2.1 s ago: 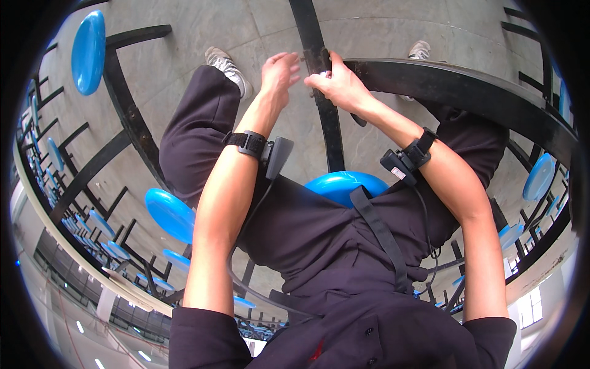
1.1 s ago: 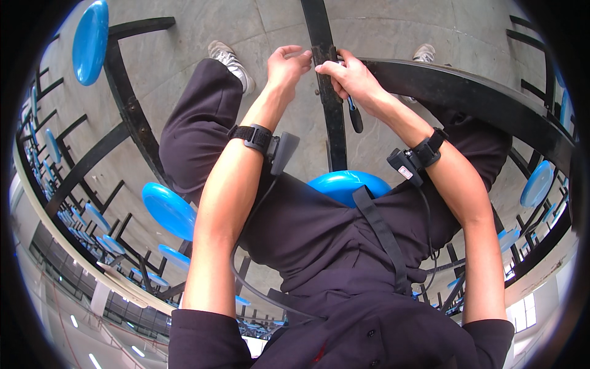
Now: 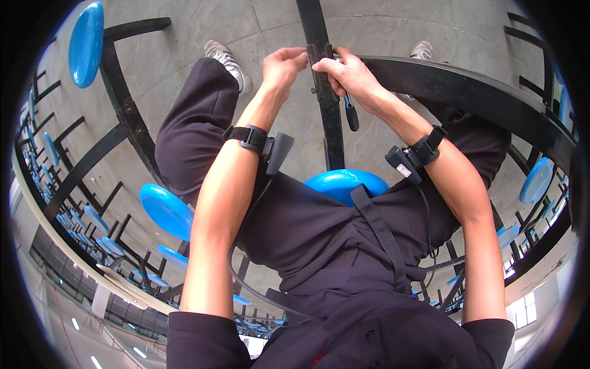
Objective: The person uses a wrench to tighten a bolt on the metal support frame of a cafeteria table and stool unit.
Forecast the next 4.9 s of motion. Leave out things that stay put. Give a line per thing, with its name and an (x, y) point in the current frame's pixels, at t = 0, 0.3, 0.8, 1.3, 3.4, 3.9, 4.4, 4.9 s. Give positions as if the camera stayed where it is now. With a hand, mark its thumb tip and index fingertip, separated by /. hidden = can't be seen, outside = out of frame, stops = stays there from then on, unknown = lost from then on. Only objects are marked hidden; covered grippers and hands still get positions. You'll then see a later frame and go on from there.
ratchet socket wrench with black handle: (348, 101) (346, 100) (347, 102) (348, 103) (373, 80) (321, 104) (330, 104) (338, 96)
silver combination spanner: hidden hidden hidden hidden (564, 230) (564, 230) (564, 230) (562, 243)
left hand: (303, 52)/(304, 54) (302, 51)/(306, 56) (304, 54)/(304, 53) (299, 50)/(297, 49) (373, 100)/(362, 110) (326, 62)/(325, 99) (312, 45)/(328, 79) (326, 46)/(328, 69)
right hand: (318, 67)/(331, 61) (319, 66)/(327, 66) (320, 67)/(327, 67) (319, 68)/(331, 67) (374, 74)/(372, 62) (447, 200)/(470, 182) (529, 265)/(540, 264) (523, 271)/(533, 273)

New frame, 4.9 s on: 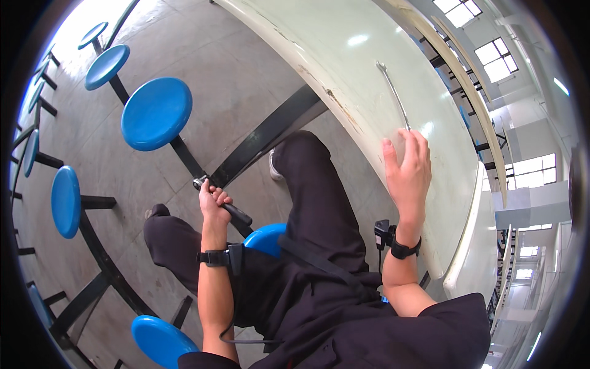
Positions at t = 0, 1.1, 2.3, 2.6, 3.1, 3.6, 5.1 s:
ratchet socket wrench with black handle: (226, 203) (207, 233) (206, 228) (213, 239) (216, 243) (222, 235) (225, 232)
silver combination spanner: (397, 98) (262, 190) (244, 170) (237, 185) (244, 199) (245, 204) (246, 209)
left hand: (205, 179)/(211, 190) (193, 210)/(196, 214) (192, 205)/(202, 212) (195, 209)/(203, 218) (202, 214)/(202, 213) (205, 209)/(204, 209) (229, 207)/(207, 211)
right hand: (390, 144)/(406, 134) (266, 154)/(266, 146) (247, 176)/(245, 182) (242, 188)/(248, 201) (247, 202)/(255, 210) (246, 210)/(254, 213) (253, 220)/(249, 214)

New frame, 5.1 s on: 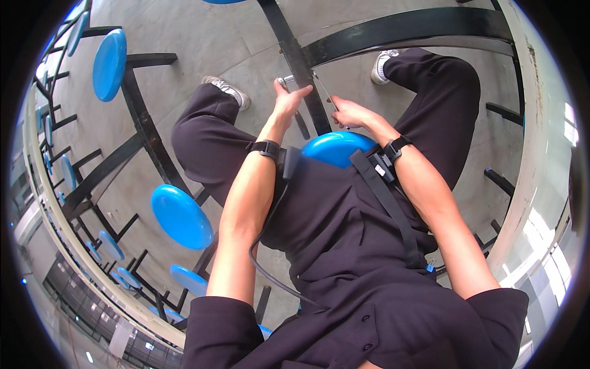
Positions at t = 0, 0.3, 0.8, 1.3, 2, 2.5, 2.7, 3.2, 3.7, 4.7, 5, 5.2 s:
right hand: (334, 113)/(331, 105) (335, 116)/(331, 108) (336, 113)/(334, 102) (322, 89)/(319, 91) (320, 87)/(318, 85) (317, 83)/(314, 86) (319, 83)/(318, 87) (340, 94)/(338, 106) (331, 99)/(326, 102) (330, 96)/(333, 109) stops

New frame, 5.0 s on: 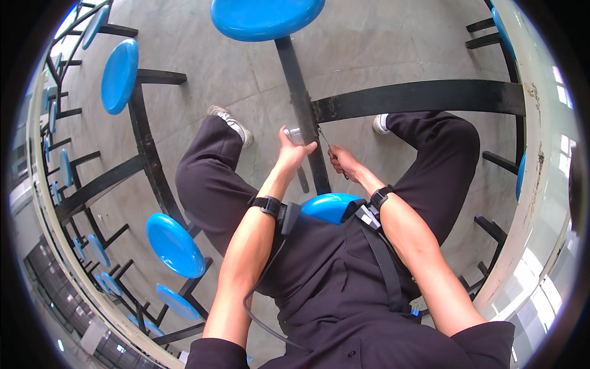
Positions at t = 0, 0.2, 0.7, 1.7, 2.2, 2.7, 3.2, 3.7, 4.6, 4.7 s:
ratchet socket wrench with black handle: (299, 166) (299, 165) (301, 167) (298, 159) (297, 158) (298, 159) (296, 162) (295, 162) (295, 155) (296, 155)
silver combination spanner: (332, 151) (331, 153) (330, 156) (340, 141) (330, 146) (326, 146) (322, 148) (318, 133) (336, 148) (343, 150)
left hand: (316, 145)/(284, 129) (315, 146)/(283, 130) (315, 142)/(285, 128) (320, 137)/(282, 122) (320, 137)/(279, 126) (317, 137)/(278, 128) (319, 139)/(278, 127) (318, 139)/(277, 128) (315, 133)/(277, 122) (317, 133)/(278, 123)
right hand: (331, 145)/(334, 157) (329, 145)/(330, 156) (325, 143)/(324, 148) (335, 135)/(336, 146) (328, 136)/(324, 151) (326, 138)/(324, 157) (324, 135)/(320, 154) (323, 128)/(319, 132) (332, 147)/(331, 153) (337, 148)/(337, 155)

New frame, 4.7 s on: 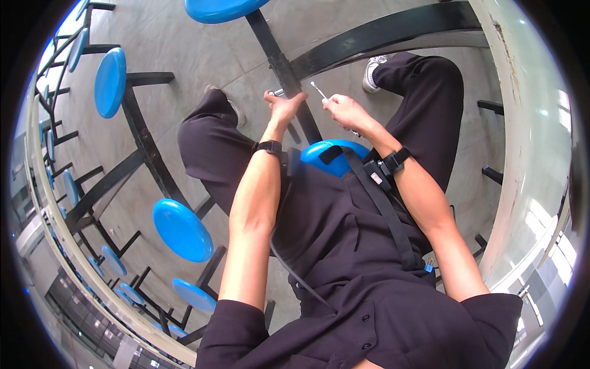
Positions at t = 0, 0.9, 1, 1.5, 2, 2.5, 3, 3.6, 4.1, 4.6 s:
silver combination spanner: (332, 105) (315, 105) (314, 104) (315, 111) (312, 98) (321, 103) (315, 107) (315, 103) (324, 104) (318, 106)
right hand: (325, 103)/(326, 111) (316, 107)/(311, 110) (316, 107)/(311, 109) (311, 101)/(308, 105) (312, 94)/(311, 106) (320, 106)/(320, 109) (313, 105)/(311, 110) (310, 96)/(309, 109) (322, 105)/(320, 112) (319, 104)/(311, 109)

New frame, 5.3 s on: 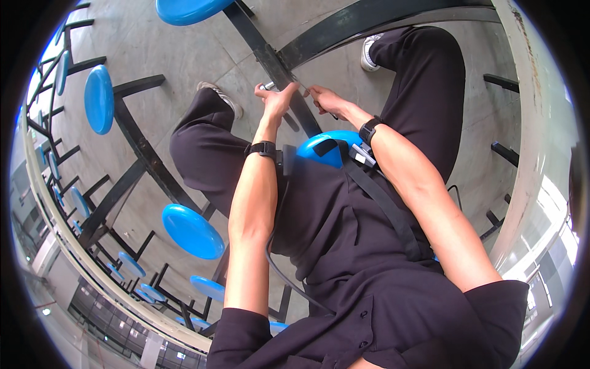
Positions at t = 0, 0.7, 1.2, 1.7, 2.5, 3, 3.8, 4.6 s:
right hand: (310, 91)/(305, 97) (309, 84)/(307, 88) (304, 83)/(303, 87) (317, 89)/(317, 100) (316, 95)/(312, 99) (310, 95)/(311, 102) (322, 88)/(322, 96) (312, 91)/(309, 99)

